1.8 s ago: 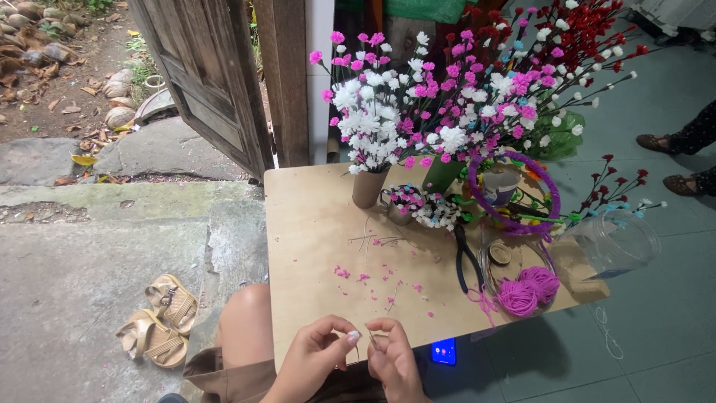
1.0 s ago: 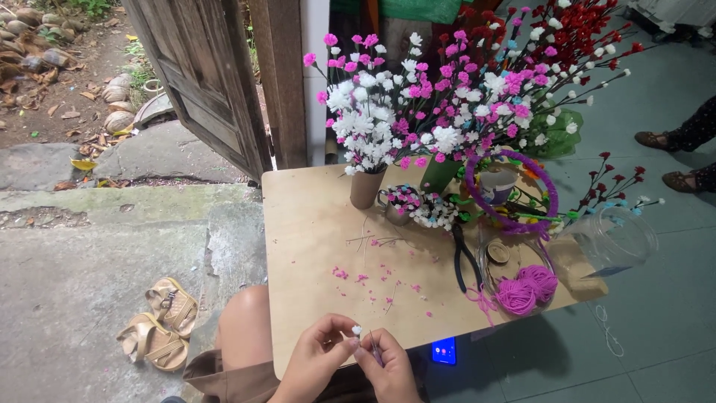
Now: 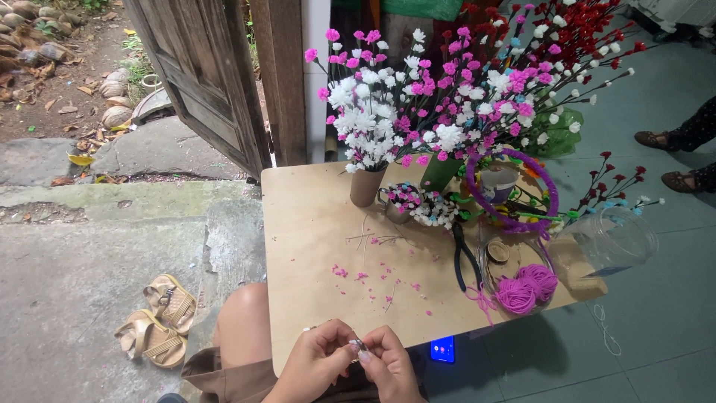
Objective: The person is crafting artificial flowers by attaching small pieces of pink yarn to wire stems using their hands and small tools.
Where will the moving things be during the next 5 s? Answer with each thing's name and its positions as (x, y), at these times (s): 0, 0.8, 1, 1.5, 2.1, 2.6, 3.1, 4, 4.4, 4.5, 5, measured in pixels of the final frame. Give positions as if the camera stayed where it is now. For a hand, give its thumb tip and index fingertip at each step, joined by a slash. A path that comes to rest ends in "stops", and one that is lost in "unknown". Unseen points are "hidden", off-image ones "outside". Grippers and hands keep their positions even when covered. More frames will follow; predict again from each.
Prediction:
purple thread snips: (364, 349) (378, 354) (378, 354) (372, 345) (366, 347) (370, 347) (377, 355) (369, 348) (367, 349) (367, 349) (378, 356)
left hand: (357, 346)/(355, 351) (363, 339)/(361, 307) (339, 316)/(343, 293) (358, 335)/(357, 337) (359, 347)/(361, 349) (361, 347)/(360, 351) (361, 337)/(360, 310) (363, 344)/(358, 345) (359, 351)/(359, 353) (359, 351)/(358, 354) (361, 336)/(360, 339)

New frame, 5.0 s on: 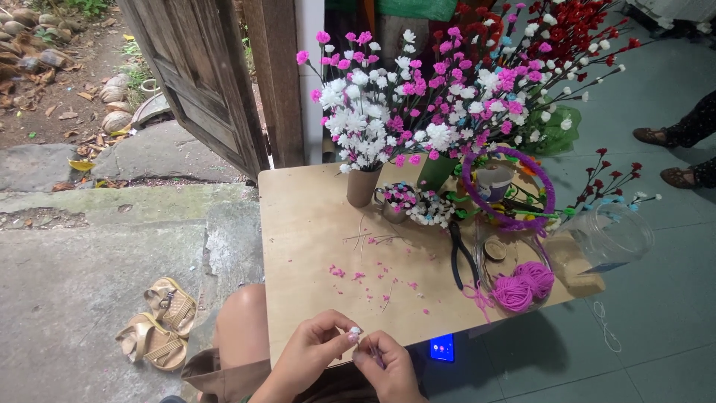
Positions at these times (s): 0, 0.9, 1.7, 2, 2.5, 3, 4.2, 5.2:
purple thread snips: (376, 355) (374, 354) (363, 347) (363, 348) (370, 349) (381, 355) (370, 350) (384, 355)
left hand: (358, 335)/(357, 338) (356, 335)/(356, 336) (357, 344)/(356, 346) (356, 348)/(355, 352) (360, 351)/(359, 354) (365, 349)/(365, 320) (363, 345)/(360, 348) (366, 339)/(365, 336)
right hand: (357, 352)/(362, 352) (351, 350)/(363, 361) (363, 350)/(363, 346) (362, 352)/(361, 349) (372, 349)/(371, 349) (358, 347)/(367, 359) (368, 352)/(369, 351) (361, 347)/(372, 360)

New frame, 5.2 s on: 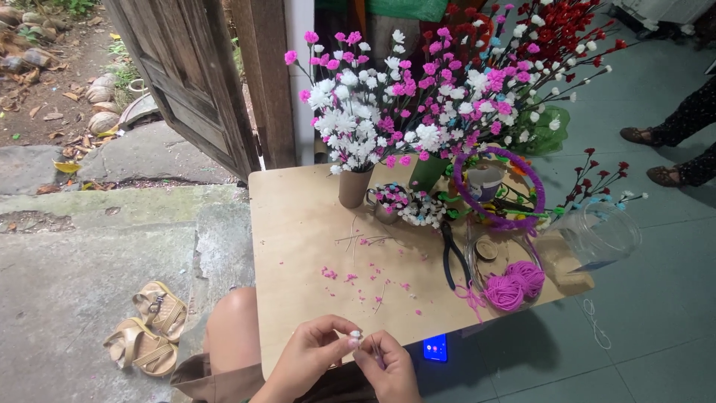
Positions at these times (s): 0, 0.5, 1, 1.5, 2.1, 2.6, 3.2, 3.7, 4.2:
purple thread snips: (377, 356) (379, 355) (372, 346) (366, 351) (381, 339) (379, 352) (375, 340) (377, 341) (375, 351)
left hand: (359, 341)/(358, 337) (355, 336)/(355, 321) (360, 344)/(358, 343) (362, 351)/(359, 354) (360, 345)/(359, 350) (348, 315)/(355, 295) (360, 335)/(355, 335) (360, 341)/(359, 340) (364, 350)/(357, 355)
right hand: (355, 348)/(365, 361) (358, 347)/(365, 357) (372, 350)/(373, 346) (366, 356)/(364, 352) (376, 345)/(374, 336) (356, 349)/(368, 360) (369, 346)/(370, 336) (377, 348)/(375, 342) (368, 354)/(369, 351)

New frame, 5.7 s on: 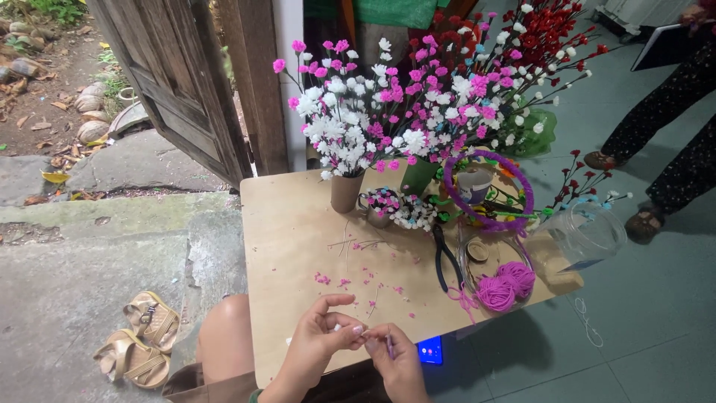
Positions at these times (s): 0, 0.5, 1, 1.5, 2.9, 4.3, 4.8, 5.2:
white yarn flower on wire stem: (345, 330) (360, 324) (355, 321) (352, 320) (351, 334) (359, 347) (361, 327) (359, 331)
purple thread snips: (389, 346) (391, 342) (374, 351) (375, 352) (371, 342) (372, 349) (385, 351) (381, 350)
left hand: (362, 327)/(354, 301) (356, 340)/(352, 302) (355, 325)/(354, 325) (350, 316)/(352, 323) (353, 336)/(354, 338) (363, 350)/(359, 354) (363, 335)/(360, 314) (339, 319)/(335, 292)
right hand: (369, 338)/(365, 339) (373, 331)/(374, 340) (360, 336)/(356, 348) (355, 343)/(352, 350) (369, 344)/(370, 339) (372, 347)/(373, 350) (362, 341)/(371, 358) (360, 344)/(365, 359)

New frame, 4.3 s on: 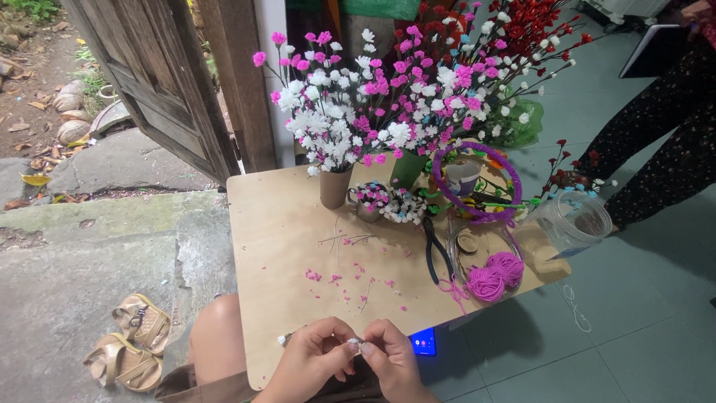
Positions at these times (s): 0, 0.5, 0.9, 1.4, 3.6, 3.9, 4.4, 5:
white yarn flower on wire stem: (352, 344) (355, 323) (353, 328) (351, 324) hidden hidden hidden (371, 335)
purple thread snips: (366, 345) (379, 346) (375, 346) (373, 341) hidden hidden (393, 342) (387, 350)
left hand: (357, 346)/(353, 351) (356, 332)/(353, 310) (332, 316)/(327, 289) (356, 332)/(353, 331) unknown

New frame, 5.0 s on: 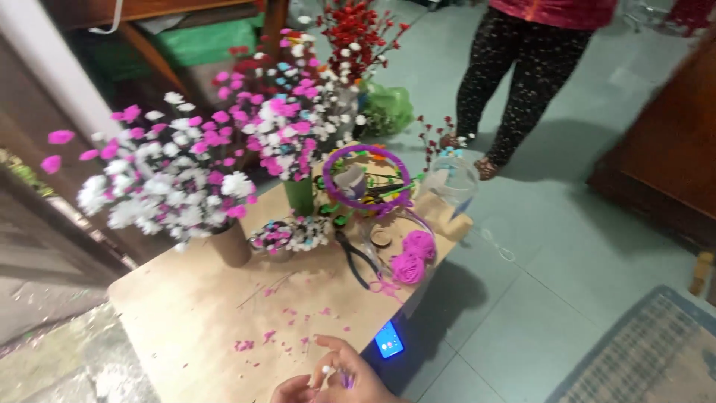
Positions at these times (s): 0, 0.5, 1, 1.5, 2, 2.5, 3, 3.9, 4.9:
white yarn flower on wire stem: (326, 373) (325, 368) (322, 375) (319, 375) (302, 371) (305, 375) (302, 373) (300, 371) (309, 371)
purple thread snips: (346, 378) (348, 354) (347, 364) (344, 362) (343, 351) (331, 364) (346, 355) (345, 357) (332, 358)
left hand: outside/(301, 395) (311, 395)/(297, 375) (303, 387)/(300, 378) (312, 391)/(318, 388) (307, 383)/(312, 387) (312, 387)/(315, 394) (308, 385)/(313, 390) (302, 384)/(313, 385) (314, 384)/(321, 392)
right hand: (319, 385)/(315, 342) (316, 373)/(321, 329) (314, 381)/(319, 337) (310, 385)/(314, 332) (320, 350)/(317, 330) (305, 373)/(311, 382) (326, 359)/(334, 374) (323, 351)/(310, 368) (304, 374)/(322, 380)

